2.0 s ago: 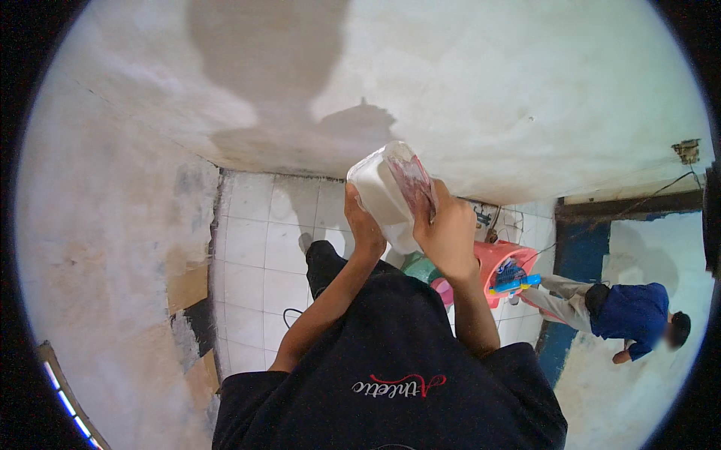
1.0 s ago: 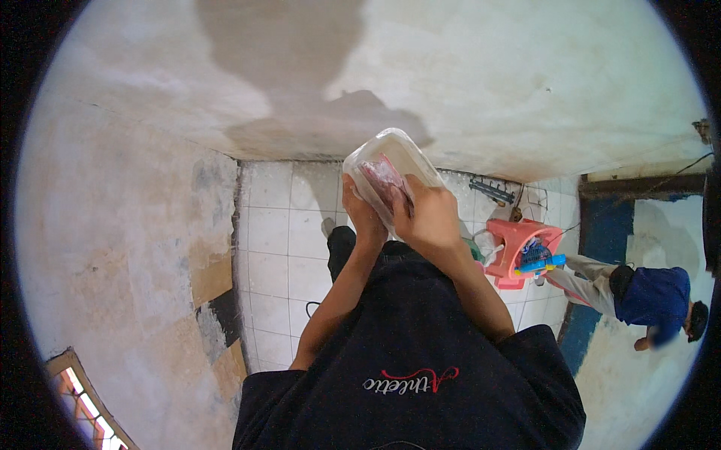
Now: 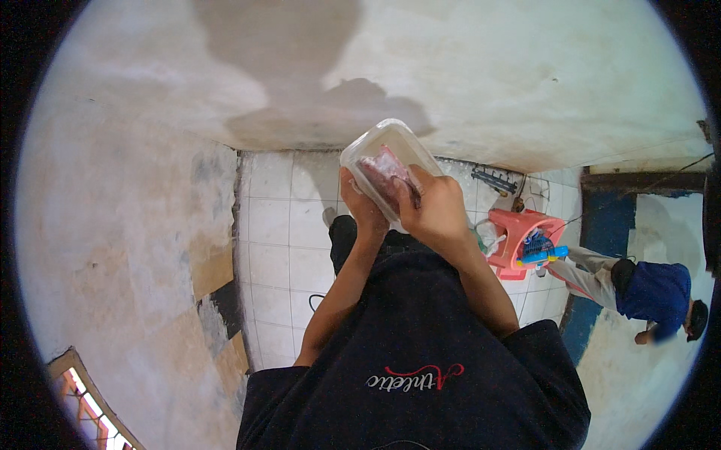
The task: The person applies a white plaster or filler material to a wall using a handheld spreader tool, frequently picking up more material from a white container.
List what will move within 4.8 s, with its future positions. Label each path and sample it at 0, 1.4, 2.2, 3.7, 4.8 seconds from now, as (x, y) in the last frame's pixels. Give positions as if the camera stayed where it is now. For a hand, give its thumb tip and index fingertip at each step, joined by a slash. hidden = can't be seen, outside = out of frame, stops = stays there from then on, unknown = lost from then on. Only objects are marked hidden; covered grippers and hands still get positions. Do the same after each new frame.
red plastic spreader: (389, 177) (381, 170) (387, 165) (355, 172) (389, 135)
right hand: (398, 184)/(404, 180) (388, 205)/(387, 165) (387, 199)/(388, 159) (367, 193)/(367, 165) (411, 154)/(386, 105)

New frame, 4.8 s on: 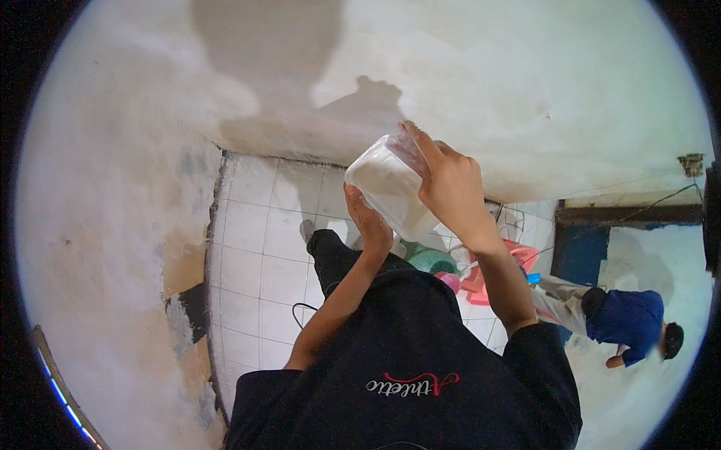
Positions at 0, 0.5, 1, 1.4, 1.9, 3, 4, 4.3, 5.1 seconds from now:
white plastic container: (392, 187) (397, 186) (398, 185) (396, 188) (393, 190) (392, 189) (395, 195) (394, 197) (423, 208)
red plastic spreader: (410, 153) (413, 157) (402, 165) (396, 173) (398, 170) (407, 183) (419, 193) (420, 198) (432, 212)
left hand: (354, 186)/(364, 171) (352, 185)/(365, 169) (356, 183)/(369, 169) (354, 183)/(368, 168) (351, 184)/(367, 170) (348, 183)/(368, 170) (364, 176)/(379, 165) (367, 165)/(397, 165) (401, 168)/(424, 176)
right hand: (427, 173)/(413, 124) (414, 164)/(413, 122) (399, 163)/(405, 129) (400, 167)/(401, 132) (407, 182)/(395, 141) (423, 186)/(416, 155) (430, 213)/(420, 178) (441, 216)/(427, 189) (457, 221)/(443, 208)

